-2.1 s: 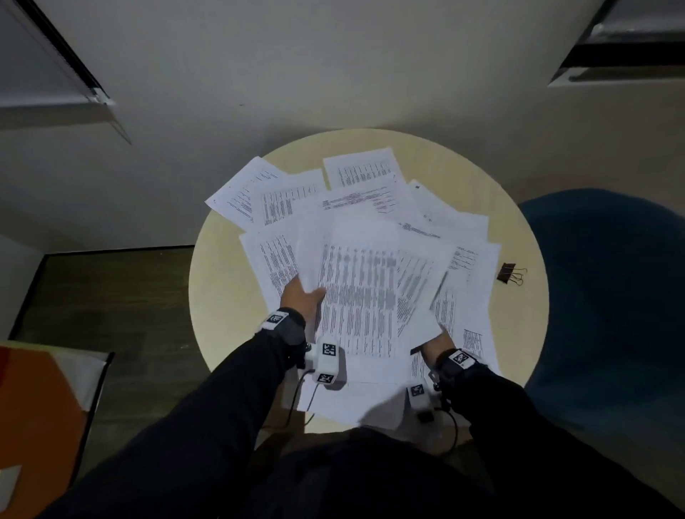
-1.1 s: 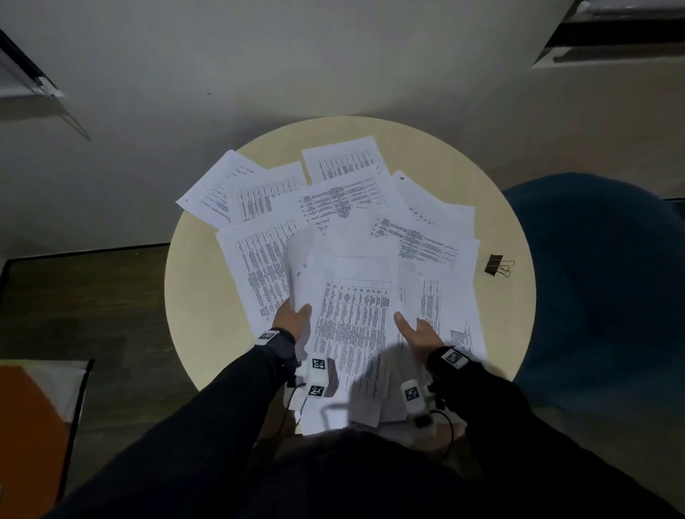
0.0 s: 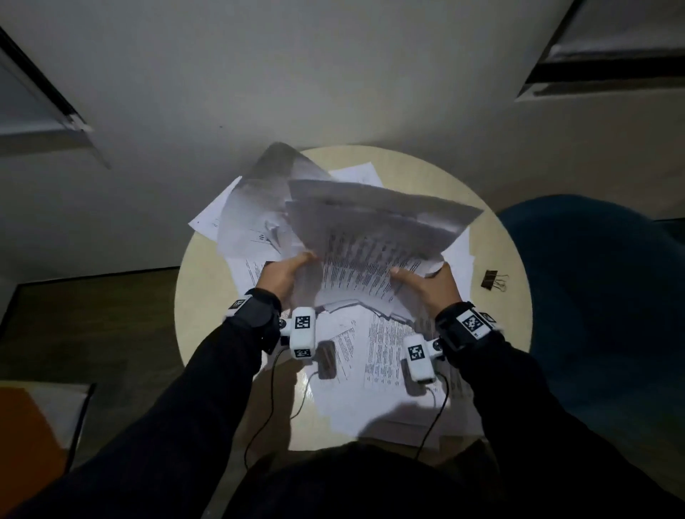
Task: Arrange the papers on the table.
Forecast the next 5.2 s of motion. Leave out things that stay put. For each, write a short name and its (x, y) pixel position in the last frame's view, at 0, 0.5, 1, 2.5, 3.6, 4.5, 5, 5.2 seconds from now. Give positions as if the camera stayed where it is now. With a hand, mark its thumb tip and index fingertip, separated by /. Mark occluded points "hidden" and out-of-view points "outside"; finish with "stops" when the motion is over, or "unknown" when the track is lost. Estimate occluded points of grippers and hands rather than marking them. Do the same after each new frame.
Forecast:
stack of printed papers: (359, 246) (351, 269) (348, 259) (341, 285) (343, 285) (311, 317) (319, 341) (323, 341)
left hand: (313, 257)/(311, 264) (288, 286)/(291, 289) (329, 266)/(321, 260) (370, 306)/(375, 247) (315, 277)/(306, 254) (260, 307)/(262, 330) (280, 347)/(273, 355) (257, 335)/(244, 331)
right hand: (389, 270)/(402, 273) (410, 268)/(416, 260) (384, 256)/(404, 235) (373, 271)/(369, 259) (380, 268)/(384, 257) (375, 328)/(390, 321) (376, 352)/(378, 340) (387, 343)/(389, 330)

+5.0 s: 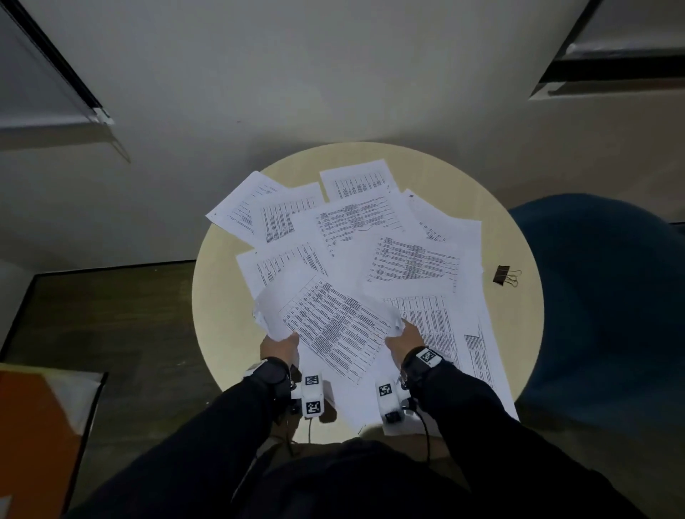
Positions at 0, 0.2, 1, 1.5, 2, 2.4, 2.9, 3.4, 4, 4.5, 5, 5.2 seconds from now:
stack of printed papers: (334, 330) (338, 330) (348, 344) (356, 268) (351, 303) (349, 297) (365, 303) (362, 304) (364, 292) (373, 249) (370, 277) (370, 281)
left hand: (296, 335)/(288, 343) (274, 323)/(261, 319) (306, 317)/(290, 311) (297, 275)/(285, 261) (306, 308)/(293, 284) (291, 293)/(285, 284) (324, 310)/(324, 283) (333, 296)/(336, 289) (313, 280)/(312, 285) (332, 285)/(331, 266) (344, 267)/(333, 252) (336, 264)/(334, 252)
right hand: (390, 341)/(391, 330) (401, 333)/(403, 321) (404, 336)/(412, 338) (426, 274)/(423, 259) (412, 308)/(423, 284) (422, 292)/(429, 285) (421, 298)/(420, 290) (383, 308)/(384, 262) (426, 285)/(460, 269) (411, 271)/(412, 260) (391, 273)/(408, 265) (403, 273)/(403, 269)

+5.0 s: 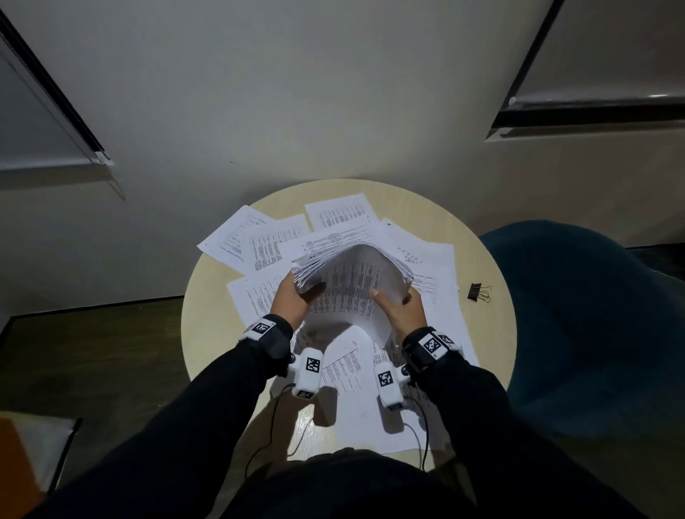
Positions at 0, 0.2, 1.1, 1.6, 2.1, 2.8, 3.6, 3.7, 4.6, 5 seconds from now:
stack of printed papers: (351, 289) (351, 293) (348, 372) (354, 374) (358, 406) (367, 367) (378, 367) (376, 367) (377, 366) (377, 378)
printed sheet with a table: (257, 293) (257, 293) (257, 293) (295, 278) (372, 235) hidden hidden hidden hidden hidden
printed sheet with a table: (388, 275) (388, 275) (388, 275) (388, 275) (388, 275) (388, 275) (385, 263) (372, 264) (362, 267) (368, 271)
left hand: (327, 281)/(317, 268) (320, 278)/(318, 268) (274, 349)/(241, 351) (286, 309)/(276, 314) (364, 283)/(358, 279) (345, 364)/(332, 374) (326, 294)/(321, 299) (312, 293)/(308, 298) (315, 312)/(300, 320) (327, 306)/(319, 324)
right hand: (368, 283)/(385, 279) (380, 283)/(380, 282) (388, 364)/(384, 358) (386, 363)/(387, 363) (385, 355)/(381, 363) (380, 341)/(393, 358) (403, 357)/(405, 356) (403, 357)/(406, 356) (404, 362)/(407, 362) (409, 371)/(409, 361)

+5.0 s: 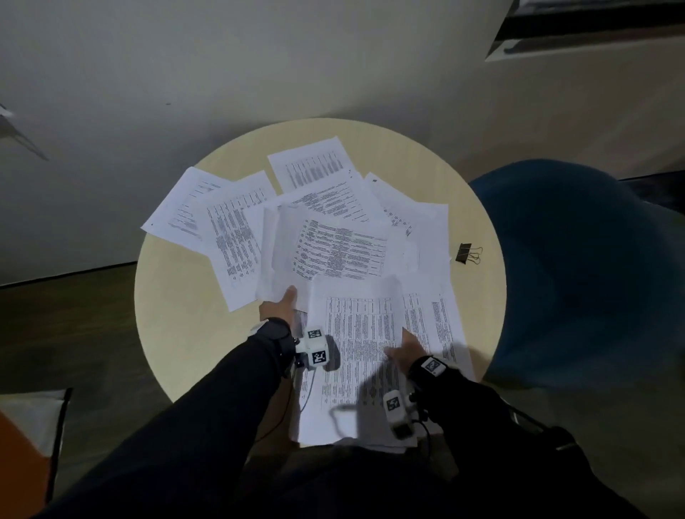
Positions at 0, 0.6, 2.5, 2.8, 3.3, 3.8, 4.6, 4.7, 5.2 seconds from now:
stack of printed papers: (355, 358) (353, 364) (349, 358) (344, 355) (333, 349) (308, 311) (283, 264) (279, 265) (280, 272)
left hand: (296, 285)/(289, 304) (305, 275)/(297, 276) (300, 319)/(295, 311) (267, 335)/(274, 334) (306, 325)/(279, 321) (279, 324)/(275, 314) (264, 269)/(235, 234) (258, 262)/(227, 225) (306, 252)/(323, 209)
right hand: (389, 350)/(390, 338) (389, 354)/(388, 334) (406, 318)/(393, 346) (394, 333)/(402, 334) (363, 356)/(364, 333) (348, 327)/(352, 290) (318, 269)/(326, 248) (311, 266)/(323, 243) (312, 282)/(315, 259)

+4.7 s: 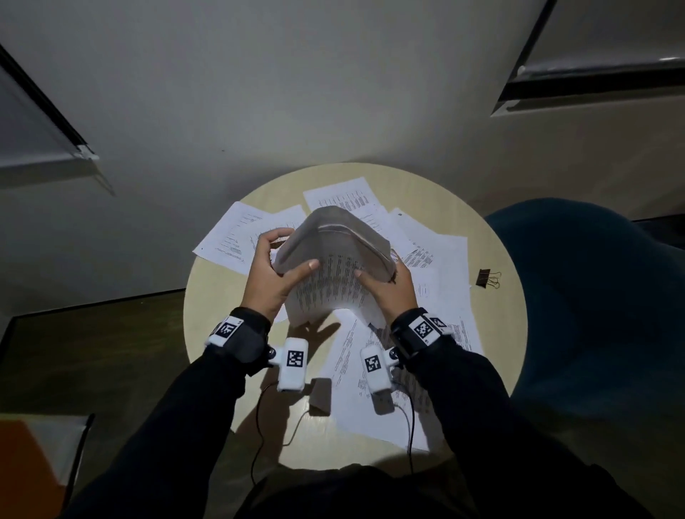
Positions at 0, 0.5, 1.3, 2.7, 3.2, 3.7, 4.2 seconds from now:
stack of printed papers: (332, 270) (330, 278) (334, 277) (320, 356) (324, 354) (327, 347) (328, 348)
few loose printed sheets: (380, 348) (380, 348) (380, 348) (389, 335) (425, 310) (419, 298) (436, 260)
left hand: (319, 264)/(293, 234) (357, 257)/(372, 222) (304, 277)/(300, 260) (286, 346)/(280, 341) (294, 344)/(285, 338) (299, 341)/(289, 336) (300, 340)/(291, 336)
right hand: (357, 273)/(367, 254) (355, 289)/(358, 270) (354, 276)/(362, 274) (406, 342)/(425, 336) (440, 310)/(469, 307) (442, 296)/(453, 282) (480, 256)/(476, 250)

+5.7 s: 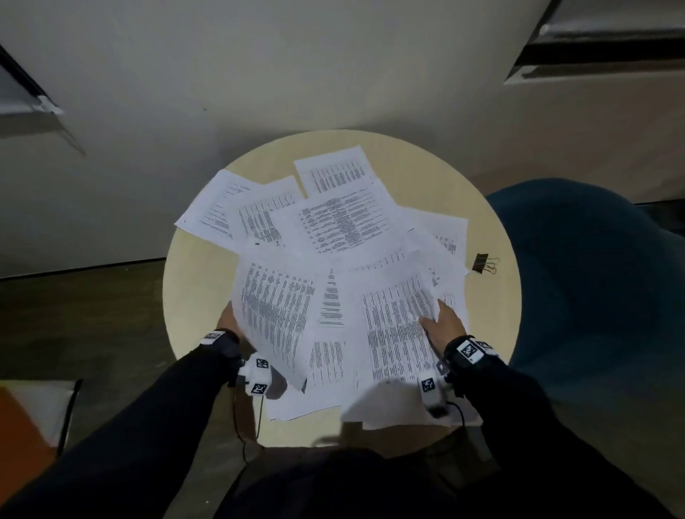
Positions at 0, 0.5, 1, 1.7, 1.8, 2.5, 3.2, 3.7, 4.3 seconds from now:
stack of printed papers: hidden (292, 318) (312, 353) (298, 327) (289, 327) (323, 333) (335, 245) (332, 258) (334, 262)
few loose printed sheets: (394, 326) (392, 320) (392, 327) (380, 308) (360, 314) hidden hidden hidden hidden
right hand: (422, 315)/(428, 299) (423, 302)/(426, 307) (420, 301)/(410, 284) (406, 293)/(415, 297) (388, 298)/(403, 302) (351, 331)/(370, 311) (360, 255)/(372, 260) (354, 258)/(383, 236) (357, 252)/(373, 242)

